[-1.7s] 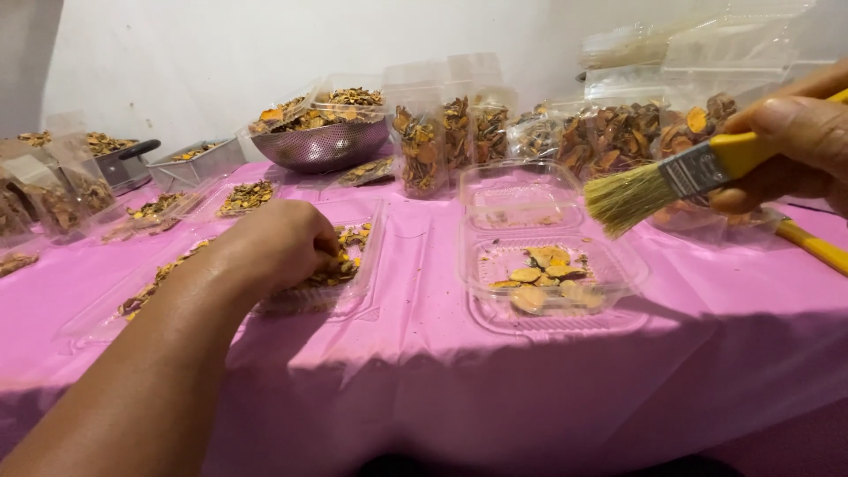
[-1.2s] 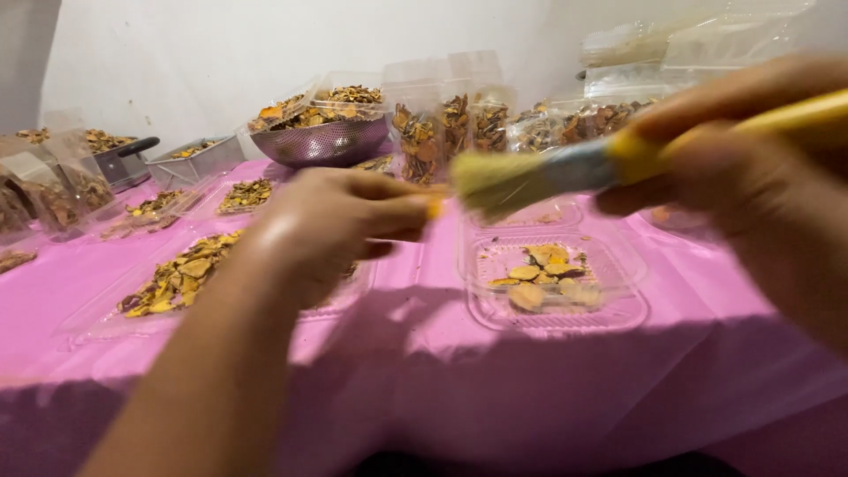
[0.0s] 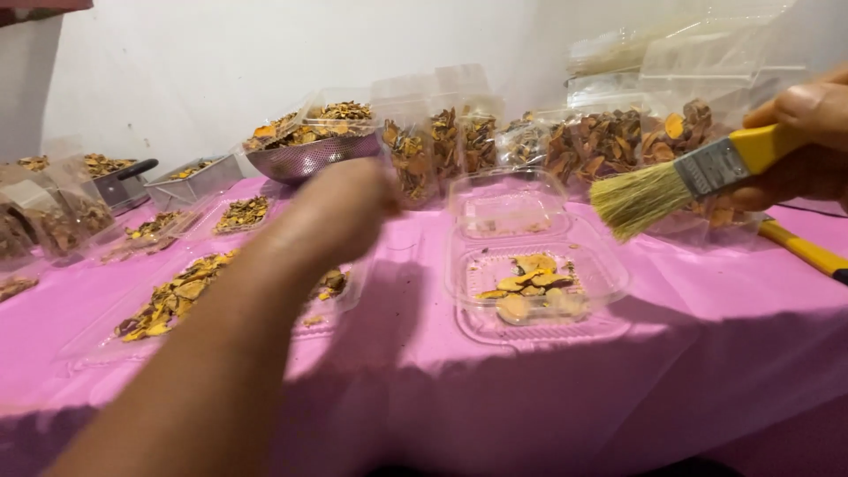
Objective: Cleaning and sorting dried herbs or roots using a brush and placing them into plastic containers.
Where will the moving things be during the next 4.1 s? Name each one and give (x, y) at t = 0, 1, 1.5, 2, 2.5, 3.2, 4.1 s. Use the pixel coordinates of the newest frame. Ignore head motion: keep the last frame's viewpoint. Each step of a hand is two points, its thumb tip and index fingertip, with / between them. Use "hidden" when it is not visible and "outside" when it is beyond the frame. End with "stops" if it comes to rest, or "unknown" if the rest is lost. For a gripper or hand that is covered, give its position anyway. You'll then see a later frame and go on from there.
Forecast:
yellow-handled paintbrush: (739, 155) (611, 158) (665, 126) (699, 156) (736, 169) (728, 178) (654, 166)
dark jagged root slice: hidden (451, 206) (501, 201) (562, 217) hidden hidden hidden
left hand: (373, 219)/(399, 214) (428, 208)/(439, 212) (487, 203)/(496, 201) (543, 188)/(549, 178) (460, 236)/(505, 231) (281, 274)/(286, 276) (472, 184)/(474, 172)
right hand: (776, 98)/(755, 122) (629, 162)/(622, 131) (670, 115)/(688, 117) (730, 100)/(725, 124) (770, 109)/(763, 124) (755, 119)/(737, 147) (637, 125)/(654, 133)

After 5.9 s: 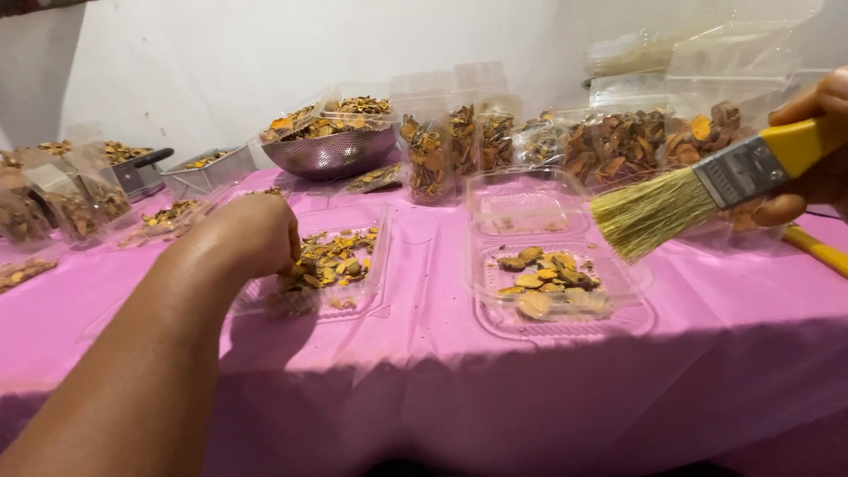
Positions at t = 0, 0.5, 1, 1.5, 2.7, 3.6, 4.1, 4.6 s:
yellow-handled paintbrush: hidden (759, 162) (770, 165) (765, 166) hidden hidden hidden (615, 161)
left hand: (281, 272)/(297, 267) (301, 266)/(298, 272) (292, 255)/(300, 209) (304, 236)/(305, 226) (466, 160)/(473, 143) (401, 224)/(422, 222) (273, 256)/(282, 235) (446, 214)/(447, 178)

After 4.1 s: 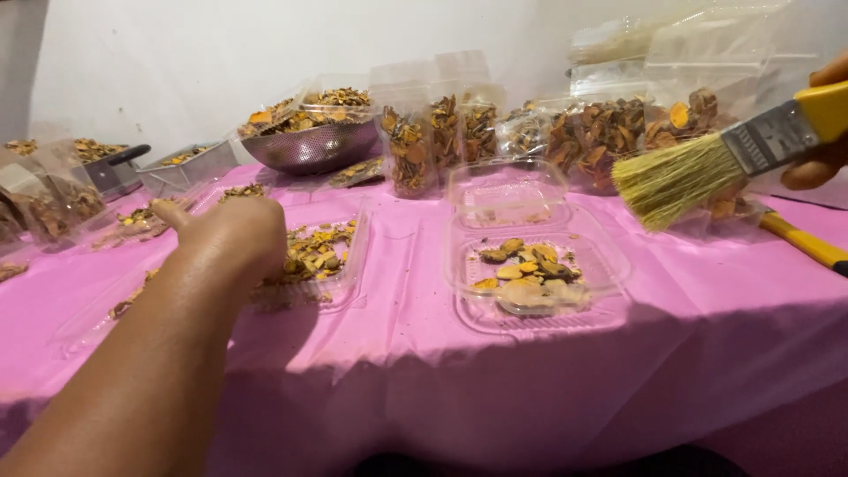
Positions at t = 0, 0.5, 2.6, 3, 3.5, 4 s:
yellow-handled paintbrush: hidden (601, 146) (782, 117) (734, 127) (645, 121) (737, 115)
dried root slice: hidden hidden hidden (319, 204) (492, 202) (551, 196)
left hand: (250, 254)/(260, 231) (427, 206)/(428, 168) (324, 252)/(325, 244) (327, 203)/(333, 197) (500, 206)/(490, 152) (556, 199)/(568, 106)

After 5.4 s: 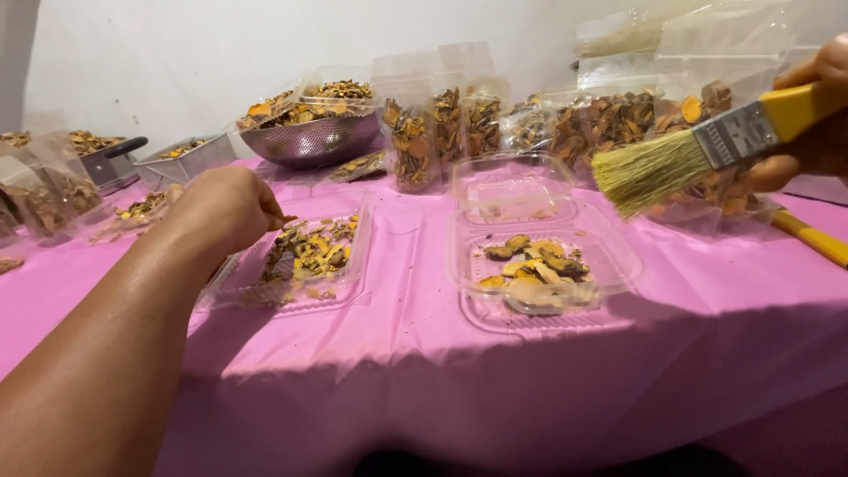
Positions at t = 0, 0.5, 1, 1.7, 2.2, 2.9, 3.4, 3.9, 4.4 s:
yellow-handled paintbrush: hidden (766, 124) (767, 134) (668, 102) (793, 117) (757, 131) (672, 76) (716, 139) (770, 147)
dark-edged root slice: hidden hidden hidden hidden hidden (339, 208) (472, 185) (526, 176) hidden
left hand: (282, 224)/(285, 219) (280, 245)/(291, 250) (277, 246)/(291, 255) (486, 151)/(493, 133) (512, 227)/(522, 227) (332, 211)/(338, 218) (471, 206)/(463, 210) (522, 196)/(511, 190) (473, 217)/(476, 223)

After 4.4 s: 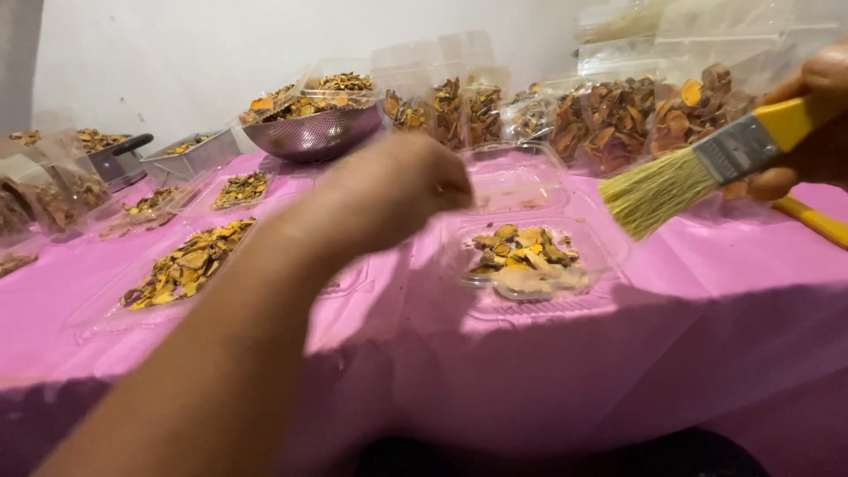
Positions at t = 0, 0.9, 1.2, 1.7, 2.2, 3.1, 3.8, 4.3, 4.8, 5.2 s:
yellow-handled paintbrush: (768, 131) (698, 103) (720, 48) (730, 140) (769, 134) (753, 143) (733, 136) (624, 75) (631, 106) (706, 74)
curled brown root slice: hidden (401, 184) (491, 161) (531, 173) hidden hidden hidden hidden hidden hidden
long curved root slice: hidden hidden hidden hidden hidden hidden (346, 195) (452, 182) (488, 194) (528, 182)
left hand: (470, 206)/(473, 212) (396, 194)/(394, 198) (482, 174)/(478, 174) (522, 188)/(515, 167) (541, 235)/(525, 229) (349, 245)/(323, 246) (327, 205)/(331, 219) (430, 194)/(432, 206) (479, 191)/(483, 197) (509, 181)/(510, 186)
right hand: (787, 65)/(737, 123) (734, 36)/(716, 85) outside/(741, 16) (740, 90)/(736, 121) (800, 69)/(776, 101) (785, 72)/(736, 124) (763, 79)/(752, 103) (610, 48)/(623, 56) (643, 51)/(643, 69) (725, 24)/(720, 46)

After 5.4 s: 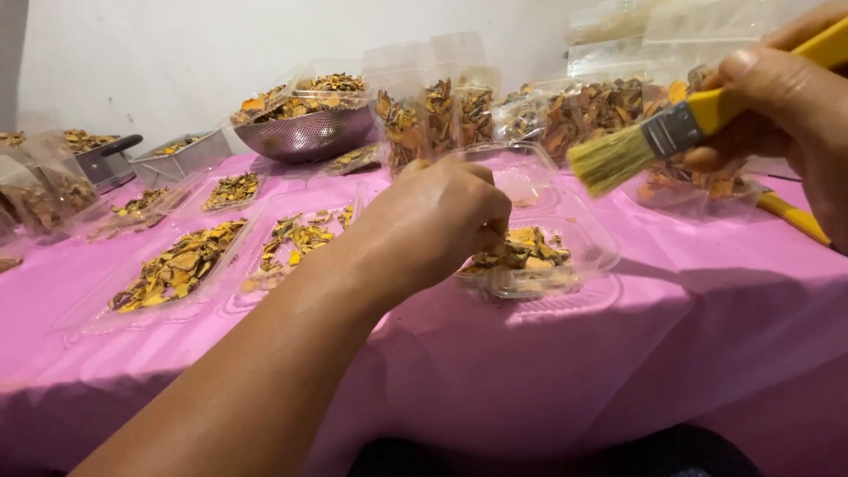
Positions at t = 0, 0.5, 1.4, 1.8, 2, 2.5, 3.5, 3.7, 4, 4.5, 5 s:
yellow-handled paintbrush: (705, 114) (701, 120) (608, 110) (604, 125) (677, 95) (712, 119) (721, 115) (725, 119) (706, 126) (646, 94) (670, 81)
small tan root slice: hidden hidden (376, 191) (458, 203) (491, 204) hidden hidden hidden hidden hidden hidden
small brown root slice: hidden hidden hidden hidden hidden hidden hidden hidden hidden (416, 175) (496, 159)
left hand: (483, 237)/(487, 247) (286, 250)/(315, 239) (373, 202)/(377, 195) (460, 212)/(454, 208) (493, 214)/(487, 213) (324, 289)/(336, 247) (359, 266)/(366, 258) (359, 251)/(354, 253) (332, 258)/(328, 256) (414, 172)/(417, 186) (490, 166)/(491, 143)
right hand: (733, 62)/(742, 64) (724, 70)/(737, 74) (637, 65)/(637, 76) (605, 95)/(599, 98) (703, 47)/(698, 60) (745, 84)/(760, 80) (756, 72)/(753, 85) (762, 80)/(756, 85) (744, 85)/(745, 88) (680, 46)/(686, 53) (689, 32)/(716, 27)

